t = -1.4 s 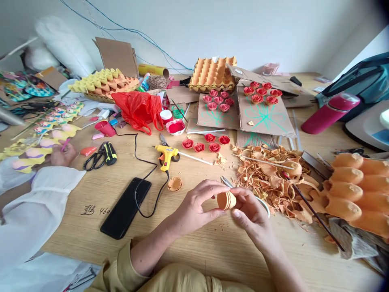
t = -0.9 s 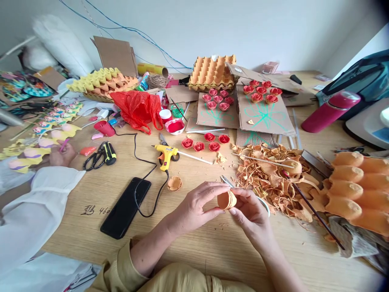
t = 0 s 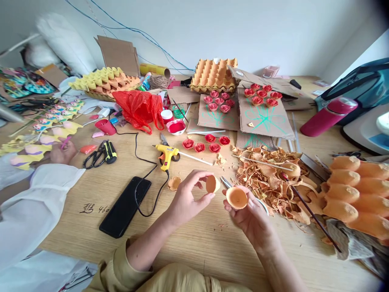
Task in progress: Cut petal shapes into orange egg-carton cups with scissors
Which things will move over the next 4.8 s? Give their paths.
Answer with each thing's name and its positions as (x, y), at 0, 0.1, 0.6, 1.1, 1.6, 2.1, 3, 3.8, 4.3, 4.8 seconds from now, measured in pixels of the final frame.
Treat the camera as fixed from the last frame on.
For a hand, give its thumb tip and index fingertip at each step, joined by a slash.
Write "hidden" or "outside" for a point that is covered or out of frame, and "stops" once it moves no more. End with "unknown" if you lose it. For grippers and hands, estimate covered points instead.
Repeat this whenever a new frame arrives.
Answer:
orange egg-carton cup: (212, 184) (210, 184) (212, 188) (220, 195) (214, 191) (209, 185) (225, 204) (213, 195) (207, 189) (200, 182)
orange egg-carton cup: (237, 197) (240, 197) (237, 194) (232, 196) (225, 192) (239, 192) (227, 204) (241, 195) (220, 192) (226, 200)
orange egg-carton cup: (237, 200) (240, 201) (237, 197) (234, 198) (232, 194) (239, 195) hidden (241, 198) (235, 196) (228, 202)
left hand: (211, 194)/(214, 176) (209, 192)/(214, 176) (213, 196)/(216, 179) (222, 204)/(226, 184) (215, 199)/(219, 182) (210, 193)/(212, 178) (228, 215)/(231, 194) (212, 199)/(217, 183) (222, 202)/(224, 182) (230, 212)/(232, 192)
right hand: (247, 200)/(238, 190) (250, 199)/(238, 190) (247, 198)/(239, 187) (238, 200)/(233, 189) (243, 198)/(236, 188) (248, 193)/(240, 189) (235, 206)/(228, 196) (248, 199)/(242, 190) (242, 200)/(237, 190) (237, 203)/(231, 193)

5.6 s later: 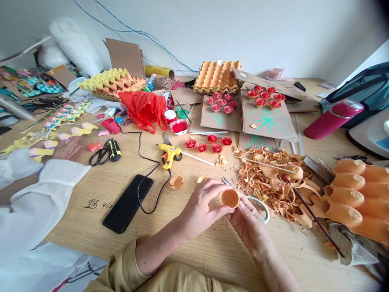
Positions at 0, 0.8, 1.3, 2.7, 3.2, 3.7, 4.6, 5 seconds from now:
orange egg-carton cup: (229, 199) (229, 200) (234, 196) (224, 200) (224, 199) (229, 196) (203, 192) (210, 205)
left hand: (234, 209)/(235, 190) (233, 211)/(234, 191) (232, 209)/(230, 185) (228, 210)/(233, 193) (228, 211)/(234, 192) (229, 210)/(231, 188) (205, 180)/(211, 180) (221, 205)/(226, 203)
right hand: (239, 203)/(237, 192) (237, 202)/(235, 193) (241, 199)/(235, 192) (233, 204)/(228, 194) (233, 203)/(230, 196) stops

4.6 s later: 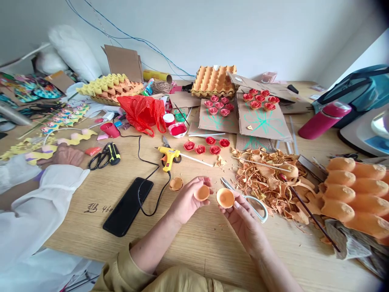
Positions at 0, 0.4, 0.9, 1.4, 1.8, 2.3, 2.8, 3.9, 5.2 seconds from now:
orange egg-carton cup: (205, 186) (205, 186) (205, 186) (205, 186) (205, 186) (205, 186) (205, 186) (206, 190) (209, 180)
orange egg-carton cup: (202, 193) (210, 205) (207, 208) (199, 193) (202, 191) (222, 199) (223, 201) (196, 176) (196, 176)
white-handled scissors: (244, 198) (244, 198) (244, 198) (244, 198) (244, 198) hidden hidden (244, 201) (244, 215)
left hand: (204, 181)/(210, 180) (221, 205)/(225, 202) (221, 207)/(226, 207) (205, 191)/(210, 188) (212, 201)/(211, 183) (228, 209)/(229, 188) (227, 209)/(230, 192) (205, 194)/(206, 187) (208, 183)/(206, 182)
right hand: (235, 201)/(230, 194) (235, 201)/(231, 194) (234, 204)/(232, 196) (236, 200)/(234, 193) (232, 202)/(229, 195) (231, 206)/(226, 198) (231, 208)/(227, 199) (245, 207)/(245, 202) (234, 225)/(232, 226)

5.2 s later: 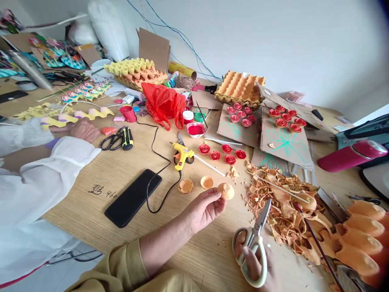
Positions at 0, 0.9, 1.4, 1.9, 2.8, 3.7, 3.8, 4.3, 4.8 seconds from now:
orange egg-carton cup: (226, 191) (229, 196) (228, 196) (228, 196) (226, 197) (223, 191) (220, 190) (233, 224) (250, 234)
white-handled scissors: (254, 238) (235, 241) (235, 240) (235, 240) (232, 245) (229, 243) (230, 245) (258, 227) (268, 230)
left hand: (222, 194)/(219, 192) (225, 200)/(224, 200) (226, 201)/(224, 203) (225, 200)/(224, 202) (238, 211)/(229, 209) (225, 197)/(221, 198) (221, 194)/(218, 196) (237, 213)/(229, 221) (245, 229)/(242, 232)
right hand: (242, 246)/(238, 246) (228, 249)/(225, 254) (228, 250)/(223, 253) (228, 249)/(224, 255) (226, 247)/(227, 260) (224, 254)/(223, 260) (225, 257)/(222, 260) (245, 239)/(242, 222) (252, 237)/(252, 222)

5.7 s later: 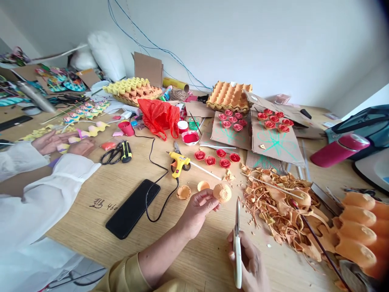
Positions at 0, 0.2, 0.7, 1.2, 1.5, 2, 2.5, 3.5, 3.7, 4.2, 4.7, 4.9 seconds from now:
orange egg-carton cup: (222, 193) (220, 190) (221, 191) (226, 197) (227, 199) (230, 202) (230, 203) (228, 202) (226, 203) (226, 204) (216, 196) (217, 195)
left hand: (220, 200)/(219, 200) (217, 197)/(216, 198) (217, 197)/(216, 196) (224, 204)/(223, 205) (224, 205)/(223, 205) (225, 207)/(224, 207) (226, 207)/(225, 208) (227, 206)/(225, 208) (235, 216)/(228, 212) (235, 216)/(228, 213) (218, 200)/(218, 200) (213, 197)/(212, 198)
right hand: (228, 251)/(228, 247) (225, 250)/(228, 249) (223, 249)/(229, 255) (224, 246)/(229, 256) (225, 249)/(227, 253) (227, 247)/(228, 252) (227, 248)/(227, 252) (227, 249)/(230, 259) (226, 249)/(231, 260) (227, 250)/(232, 262) (228, 254)/(228, 260) (230, 253)/(229, 258)

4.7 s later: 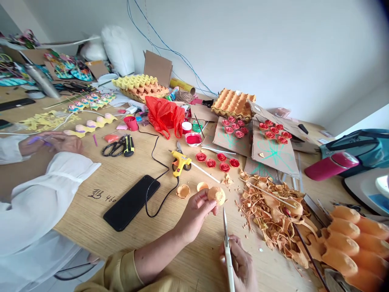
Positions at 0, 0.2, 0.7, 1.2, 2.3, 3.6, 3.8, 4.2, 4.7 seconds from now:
orange egg-carton cup: (216, 196) (217, 196) (220, 200) (225, 203) (226, 203) (227, 206) stops
left hand: (218, 200)/(217, 201) (213, 197)/(212, 198) (213, 196)/(213, 202) (216, 199)/(221, 205) (226, 212)/(223, 213) (229, 214)/(225, 216) (228, 215)/(224, 216) (230, 219)/(227, 220) (230, 215)/(225, 216)
right hand: (222, 254)/(221, 261) (224, 253)/(222, 259) (220, 256)/(219, 258) (220, 252)/(223, 262) (222, 252)/(221, 253) stops

